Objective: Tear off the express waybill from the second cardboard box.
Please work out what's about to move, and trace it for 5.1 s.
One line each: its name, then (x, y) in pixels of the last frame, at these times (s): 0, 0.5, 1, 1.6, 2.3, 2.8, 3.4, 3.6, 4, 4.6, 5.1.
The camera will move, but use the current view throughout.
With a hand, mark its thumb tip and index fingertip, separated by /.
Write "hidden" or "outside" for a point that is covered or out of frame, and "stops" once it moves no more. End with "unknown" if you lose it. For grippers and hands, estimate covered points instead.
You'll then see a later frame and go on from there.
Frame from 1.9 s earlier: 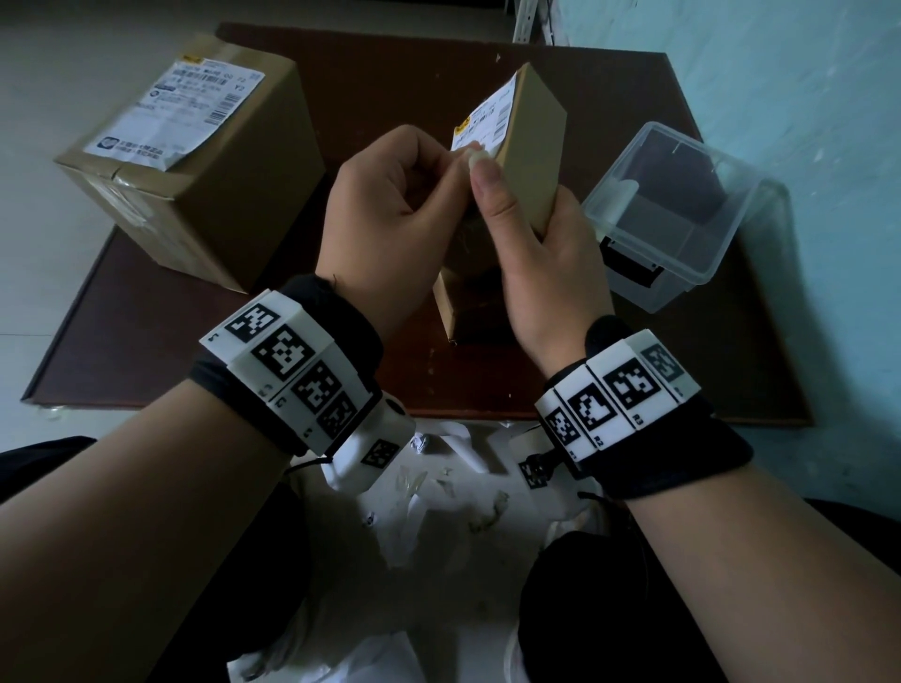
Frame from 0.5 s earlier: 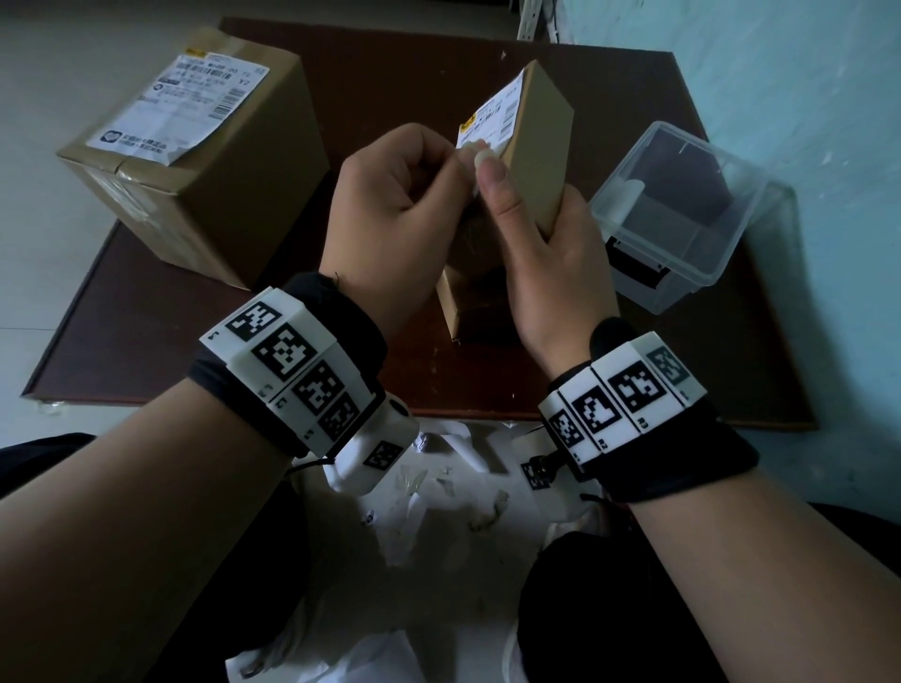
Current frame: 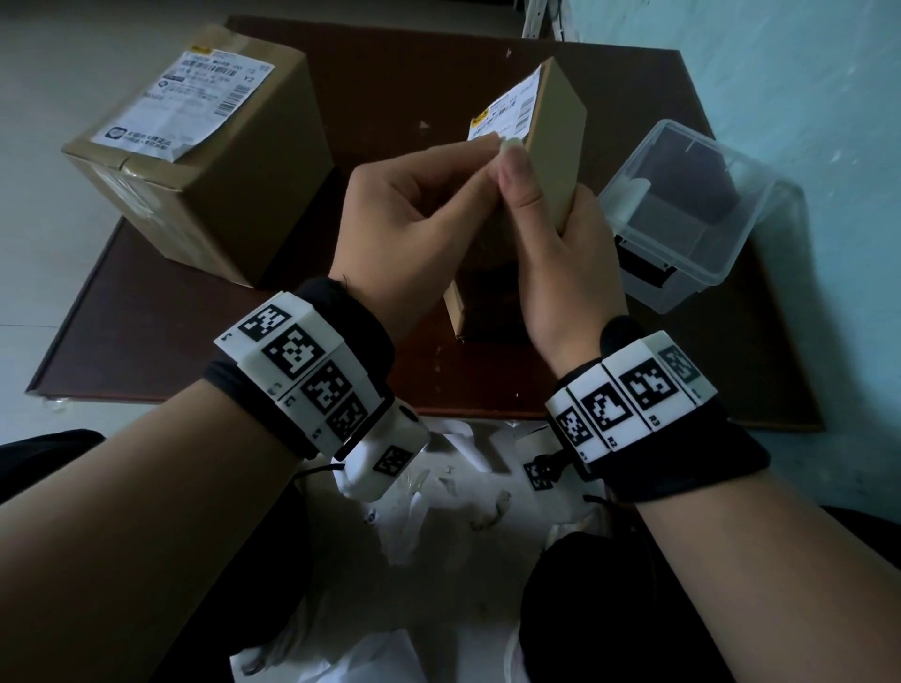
small brown cardboard box: (531, 161) (531, 163) (528, 163) (516, 164) (521, 164) (518, 164) stops
white express waybill: (508, 117) (509, 116) (505, 117) (494, 120) (499, 121) (495, 123) (491, 123) stops
left hand: (495, 162)/(502, 152) (495, 168)/(506, 151) (485, 159)/(501, 156) (476, 153)/(482, 174) (486, 155)/(495, 169) (476, 154)/(480, 208) (476, 153)/(495, 192) (471, 153)/(497, 195) (468, 148)/(485, 208) (467, 147)/(485, 199) (463, 146)/(482, 200)

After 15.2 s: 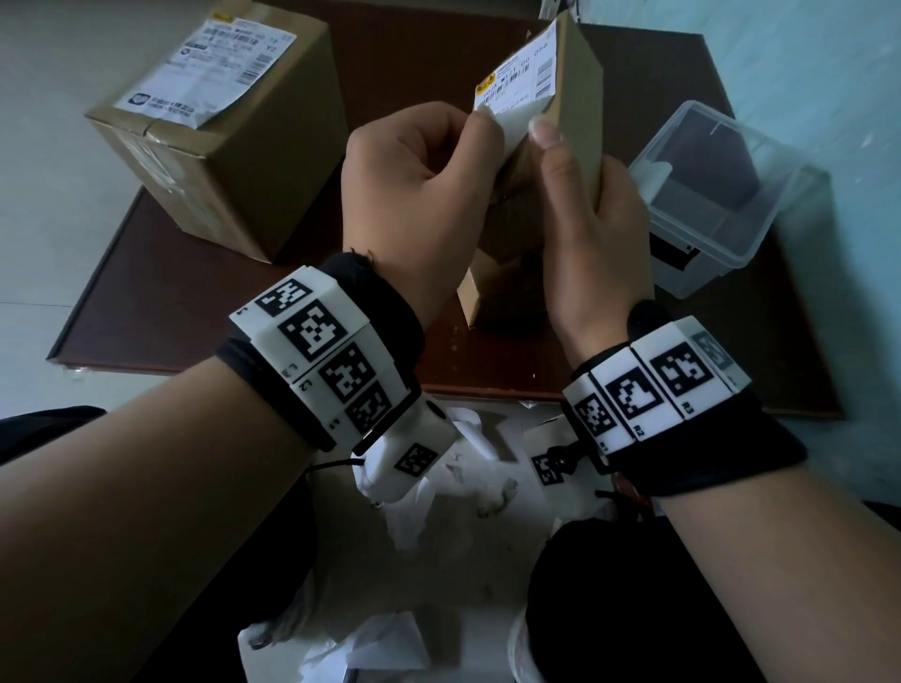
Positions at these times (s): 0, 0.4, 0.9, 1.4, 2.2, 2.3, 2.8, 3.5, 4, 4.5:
small brown cardboard box: (541, 134) (548, 109) (542, 193) (580, 180) (550, 190) (547, 178) (545, 189) (550, 191) (550, 196) (549, 200)
white express waybill: (518, 87) (526, 47) (509, 154) (560, 115) (538, 144) (529, 131) (528, 147) (536, 148) (542, 151) (540, 156)
left hand: (483, 116)/(494, 177) (481, 76)/(499, 154) (438, 181)/(464, 289) (486, 153)/(498, 251) (467, 172)/(482, 163) (459, 168)/(472, 156) (459, 172)/(489, 186) (470, 166)/(495, 189) (478, 160)/(508, 213) (475, 162)/(498, 226)
right hand: (544, 125)/(549, 145) (554, 89)/(545, 126) (559, 232)/(535, 226) (592, 216)/(564, 205) (548, 205)/(551, 210) (551, 203)/(548, 198) (550, 216)/(540, 198) (562, 213)/(545, 206) (563, 215)/(546, 207) (560, 219)/(544, 213)

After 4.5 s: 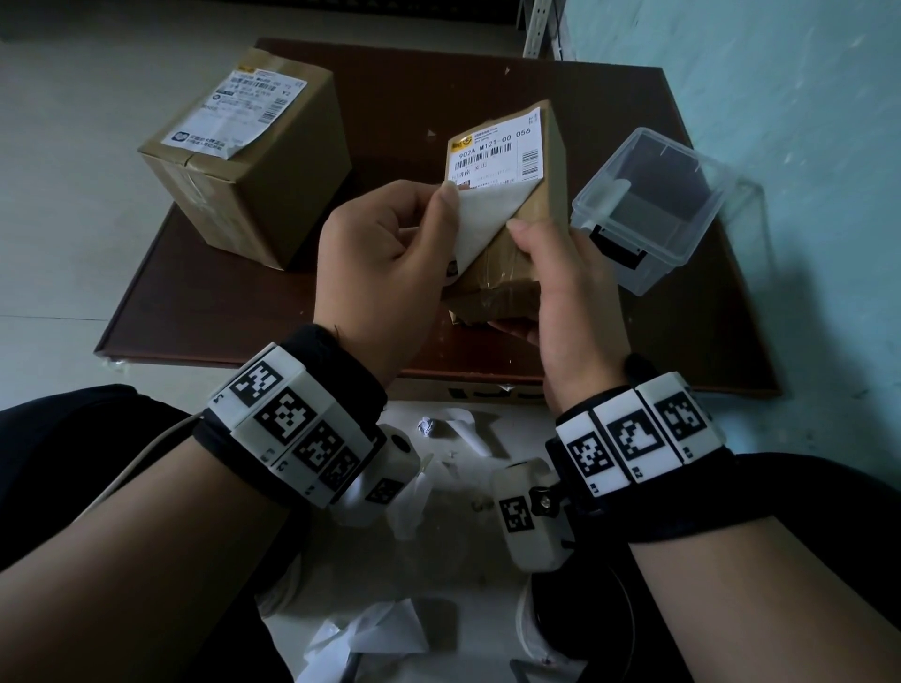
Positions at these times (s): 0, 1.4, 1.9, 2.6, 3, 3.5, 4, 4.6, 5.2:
left hand: (445, 182)/(464, 229) (437, 190)/(458, 223) (444, 191)/(455, 247) (448, 192)/(462, 253) (449, 191)/(472, 243) (448, 191)/(469, 248) (439, 200)/(455, 241) (436, 194)/(452, 243) (433, 196)/(446, 252)

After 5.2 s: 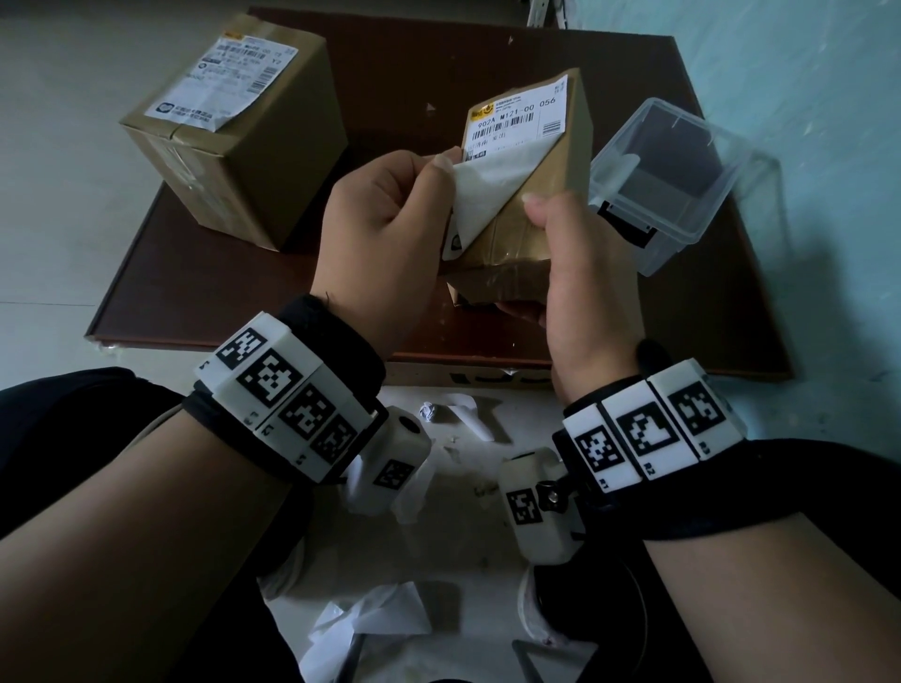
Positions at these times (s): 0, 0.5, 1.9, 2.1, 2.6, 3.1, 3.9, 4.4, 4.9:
small brown cardboard box: (522, 187) (521, 188) (515, 201) (513, 205) (535, 202) (528, 203) (515, 209) stops
white express waybill: (510, 148) (509, 148) (505, 155) (503, 165) (532, 157) (521, 159) (503, 165) (500, 166) (496, 166)
left hand: (433, 167)/(446, 228) (435, 165)/(437, 223) (440, 146)/(443, 235) (438, 129)/(443, 246) (498, 202)/(504, 223) (475, 191)/(492, 213) (459, 175)/(491, 184) (455, 172)/(485, 191) (446, 166)/(474, 198)
right hand: (524, 195)/(506, 204) (523, 192)/(505, 204) (526, 192)/(502, 211) (528, 200)/(505, 223) (543, 186)/(526, 208) (537, 192)/(523, 211) (524, 196)/(506, 219) stops

